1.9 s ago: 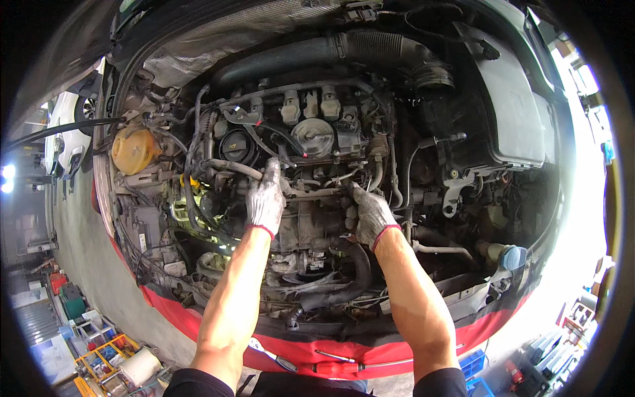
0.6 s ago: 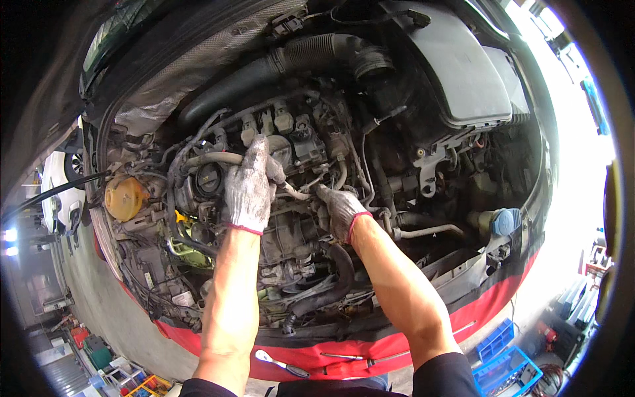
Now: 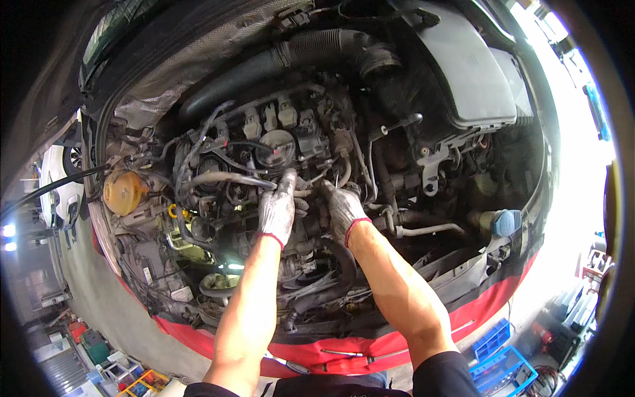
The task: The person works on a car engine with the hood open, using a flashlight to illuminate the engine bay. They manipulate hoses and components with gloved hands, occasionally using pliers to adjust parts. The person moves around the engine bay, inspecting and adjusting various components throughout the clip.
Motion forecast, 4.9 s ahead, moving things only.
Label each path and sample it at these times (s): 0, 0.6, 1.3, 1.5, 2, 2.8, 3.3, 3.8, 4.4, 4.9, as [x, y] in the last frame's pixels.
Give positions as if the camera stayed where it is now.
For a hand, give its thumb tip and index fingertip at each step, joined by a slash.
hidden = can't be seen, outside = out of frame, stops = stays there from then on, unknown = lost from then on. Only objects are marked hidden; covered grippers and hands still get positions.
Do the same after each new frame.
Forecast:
grey braided engine hose: [264, 184] [281, 151] [266, 109] [264, 111] [255, 132] stops
small metal pick tool: hidden hidden [389, 166] [438, 209] [439, 245] [444, 241] [442, 243] [438, 241] [444, 244] [445, 247]
left hand: [282, 163]/[294, 179] [320, 139]/[317, 162] [259, 94]/[242, 107] [258, 109]/[252, 126] [235, 193]/[235, 192] [263, 269]/[255, 264] [281, 317]/[274, 313] [287, 330]/[286, 327] [275, 321]/[277, 316] [276, 325]/[278, 318]
right hand: [322, 180]/[317, 194] [325, 171]/[318, 188] [382, 176]/[369, 178] [432, 224]/[424, 215] [441, 258]/[439, 245] [438, 254]/[442, 240] [438, 258]/[438, 247] [437, 255]/[436, 244] [443, 257]/[440, 248] [445, 259]/[443, 249]

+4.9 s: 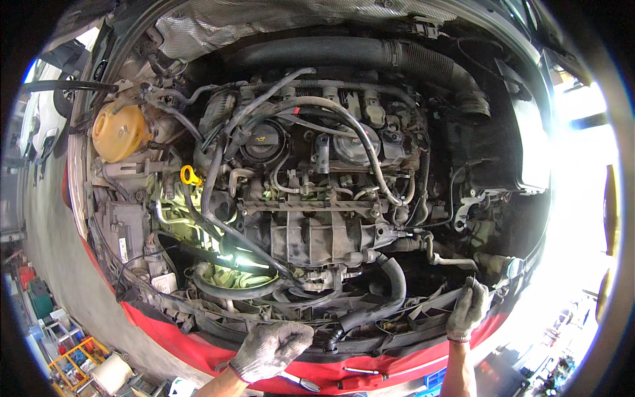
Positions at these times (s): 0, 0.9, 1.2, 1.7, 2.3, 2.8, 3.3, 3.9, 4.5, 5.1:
left hand: [307, 341]/[308, 333] [302, 333]/[308, 329] [292, 213]/[286, 203] [295, 188]/[288, 186] [291, 188]/[287, 182] [293, 190]/[290, 182] [294, 190]/[295, 181] [289, 191]/[289, 181] [292, 193]/[293, 180] [289, 197]/[292, 185]

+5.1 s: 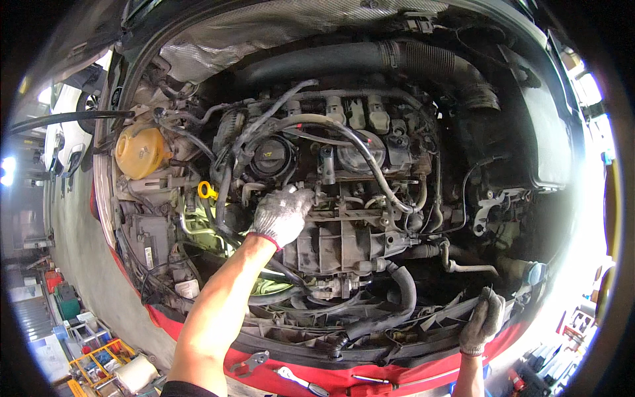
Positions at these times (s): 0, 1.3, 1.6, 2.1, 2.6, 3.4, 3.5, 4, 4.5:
grey braided engine hose: [341, 128] [341, 128] [341, 128] [341, 128] [341, 128] [308, 179] [314, 194] [331, 200] [331, 200]
small metal pick tool: [491, 289] [490, 288] [491, 288] [492, 286] [493, 285] [491, 281] [474, 266] [338, 163] [316, 198]
left hand: [302, 208]/[305, 196] [255, 195]/[257, 185] [256, 207]/[260, 200] [281, 199]/[275, 200] [275, 197]/[275, 197] [279, 196]/[273, 185] [287, 196]/[269, 189] [285, 191]/[283, 193] [290, 186]/[285, 183]
right hand: [486, 303]/[485, 292] [486, 302]/[485, 291] [487, 301]/[486, 291] [489, 299]/[488, 289] [488, 299]/[488, 289] [488, 296]/[488, 283] [471, 295]/[471, 281] [351, 177]/[357, 176] [328, 207]/[332, 207]

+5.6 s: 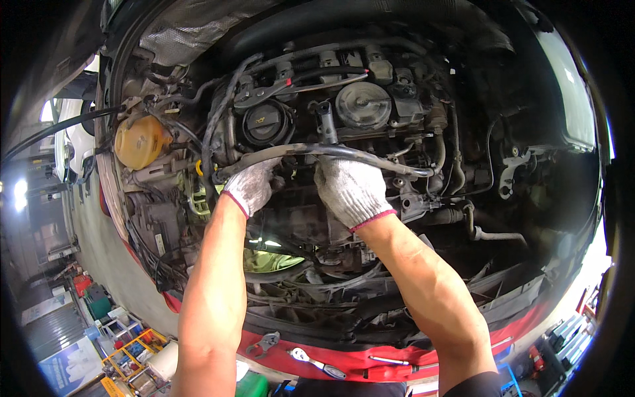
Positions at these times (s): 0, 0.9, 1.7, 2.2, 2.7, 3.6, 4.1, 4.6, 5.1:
grey braided engine hose: [325, 150] [325, 150] [325, 150] [367, 170] [389, 71] [340, 157] [397, 119] [382, 105] [356, 97]
small metal pick tool: hidden hidden [520, 275] [520, 277] [518, 282] [514, 286] stops
left hand: [271, 174]/[278, 157] [269, 159]/[269, 160] [287, 222]/[270, 192] [372, 154]/[383, 168] [404, 75]/[395, 90] [418, 172]/[411, 153] [423, 140]/[440, 128] [416, 123]/[408, 103] [399, 115]/[385, 94]
right hand: [322, 169]/[326, 163] [322, 177]/[327, 171] [515, 295]/[519, 281] [512, 293]/[519, 281] [510, 297]/[517, 286] [506, 298]/[518, 289] stops

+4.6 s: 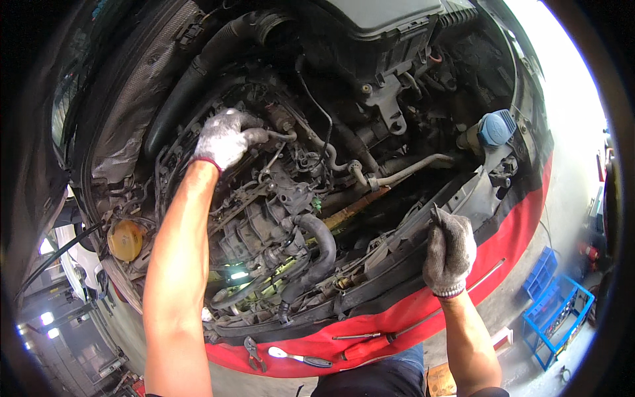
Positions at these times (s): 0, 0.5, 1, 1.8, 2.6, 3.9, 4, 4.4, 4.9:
grey braided engine hose: [253, 134] [238, 139] [241, 151] [222, 189] [211, 200] stops
thin black rubber hose: [159, 198] [159, 198] [159, 198] [159, 198] [159, 198] [196, 314] [199, 314] [198, 322] [189, 335]
small metal pick tool: [438, 213] [436, 212] [437, 210] [447, 208] [453, 196] [456, 190] [456, 184] stops
left hand: [260, 137]/[252, 126] [247, 140]/[235, 131] [247, 158]/[251, 140] [261, 152]/[256, 145] [278, 148]/[264, 127] [177, 304]/[182, 302] [181, 303]/[184, 304] [179, 314]/[166, 317] [164, 310]/[161, 312]
right hand: [439, 228]/[437, 213] [436, 230]/[437, 213] [437, 228]/[438, 211] [446, 229]/[443, 212] [448, 218]/[448, 200] [454, 208]/[452, 193] [455, 207]/[454, 192] [459, 203]/[459, 187] [459, 203]/[457, 188]

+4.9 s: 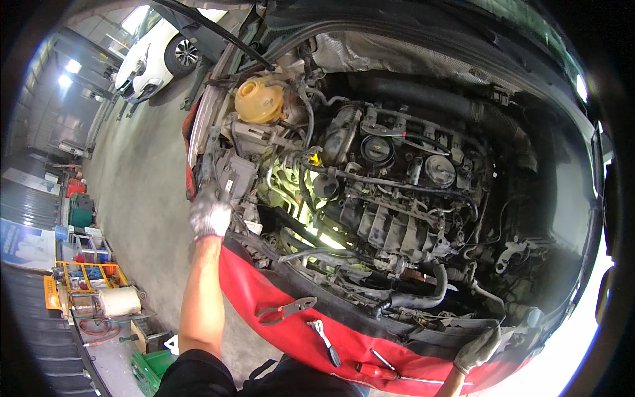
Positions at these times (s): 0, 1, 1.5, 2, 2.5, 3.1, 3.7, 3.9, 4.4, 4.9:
small metal pick tool: [500, 323] [500, 323] [501, 324] [503, 324] [507, 320] [504, 310] stops
left hand: [233, 191]/[222, 186] [301, 121]/[294, 120] [315, 185]/[309, 184] [343, 212]/[332, 193] [342, 214]/[332, 192] [354, 259]/[349, 239] [371, 257]/[374, 232] [367, 258]/[375, 235] [372, 244]/[373, 237] [374, 250]/[378, 240]

